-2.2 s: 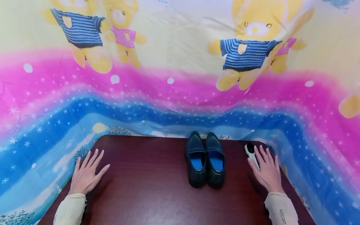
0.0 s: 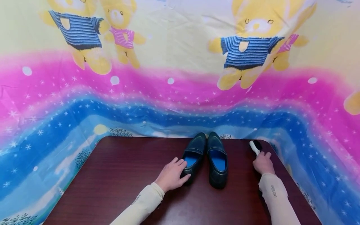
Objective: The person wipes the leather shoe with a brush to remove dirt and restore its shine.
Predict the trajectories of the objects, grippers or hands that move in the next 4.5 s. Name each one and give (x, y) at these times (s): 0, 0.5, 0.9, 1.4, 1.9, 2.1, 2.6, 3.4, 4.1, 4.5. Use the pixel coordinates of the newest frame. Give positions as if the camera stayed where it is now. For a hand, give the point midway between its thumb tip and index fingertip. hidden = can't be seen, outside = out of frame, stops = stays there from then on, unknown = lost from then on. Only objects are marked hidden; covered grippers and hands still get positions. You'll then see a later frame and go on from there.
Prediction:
dark leather loafer: (193, 157) (181, 155) (179, 155) (177, 156) (173, 155) (171, 152) (170, 147) stops
white shoe brush with orange button: (257, 150) (249, 143) (242, 139) (233, 134) (210, 129) (201, 131) (162, 150) (162, 151) (153, 156) (164, 152)
left hand: (190, 172) (170, 165) (166, 163) (161, 163) (158, 156) (156, 153) (155, 154) stops
right hand: (262, 158) (253, 149) (244, 145) (236, 141) (212, 135) (202, 137) (166, 156) (165, 158) (158, 162) (167, 159)

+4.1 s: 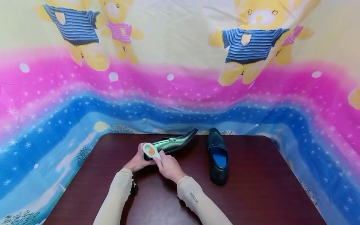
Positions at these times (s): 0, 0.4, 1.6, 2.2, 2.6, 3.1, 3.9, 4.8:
dark leather loafer: (169, 145) (170, 144) (166, 145) (165, 146) (164, 146) (166, 145) (166, 145) (162, 149)
white shoe brush with orange button: (153, 153) (164, 150) (177, 149) (173, 144) (173, 144) (177, 145) (179, 141) (171, 147)
right hand: (158, 160) (168, 157) (181, 156) (177, 151) (176, 152) (181, 153) (182, 147) (176, 154)

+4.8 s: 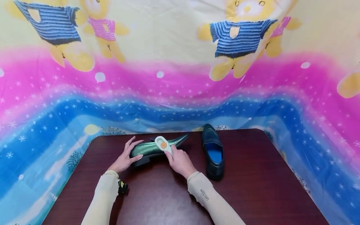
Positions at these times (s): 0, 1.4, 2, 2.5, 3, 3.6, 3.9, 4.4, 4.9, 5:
white shoe brush with orange button: (165, 146) (185, 139) (187, 140) (167, 148) (186, 139) (176, 143) (188, 139) (174, 147) (189, 138) (188, 138)
right hand: (170, 153) (187, 147) (189, 148) (173, 153) (189, 147) (180, 150) (192, 146) (179, 154) (193, 146) (193, 146)

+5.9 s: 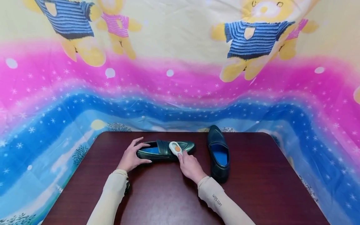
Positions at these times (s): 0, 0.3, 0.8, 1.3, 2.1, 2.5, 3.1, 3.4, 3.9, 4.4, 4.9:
white shoe brush with orange button: (177, 149) (179, 150) (190, 145) (176, 148) (185, 143) (175, 146) (187, 142) (174, 142) (181, 142) (181, 140) (174, 140)
right hand: (181, 156) (183, 157) (193, 152) (180, 154) (188, 151) (178, 153) (191, 150) (179, 149) (185, 150) (185, 148) (177, 141)

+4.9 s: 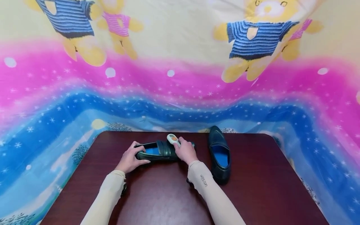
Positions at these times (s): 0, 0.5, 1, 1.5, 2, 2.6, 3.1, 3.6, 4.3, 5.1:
dark leather loafer: (164, 151) (164, 151) (164, 151) (164, 152) (166, 149) (172, 147) (168, 155) (168, 158) (169, 158) (168, 153)
white shoe brush with orange button: (174, 141) (193, 139) (176, 145) (196, 141) (193, 140) (188, 138) (182, 138) stops
left hand: (150, 158) (150, 159) (150, 158) (149, 159) (150, 158) (154, 160) (154, 167) (141, 151) (150, 154) (149, 146)
right hand: (177, 142) (196, 140) (180, 147) (199, 144) (196, 143) (191, 141) (184, 141) (183, 143) stops

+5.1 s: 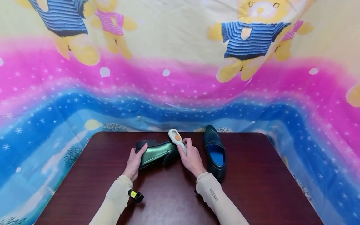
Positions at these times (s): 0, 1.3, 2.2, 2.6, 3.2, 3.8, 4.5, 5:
dark leather loafer: (164, 153) (161, 153) (165, 148) (161, 151) (166, 146) (166, 146) (165, 150) (161, 152)
white shoe brush with orange button: (178, 139) (168, 148) (156, 158) (172, 150) (161, 154) (156, 151) (180, 138) (167, 145)
right hand: (181, 144) (172, 155) (162, 164) (175, 157) (167, 161) (162, 156) (183, 145) (172, 151)

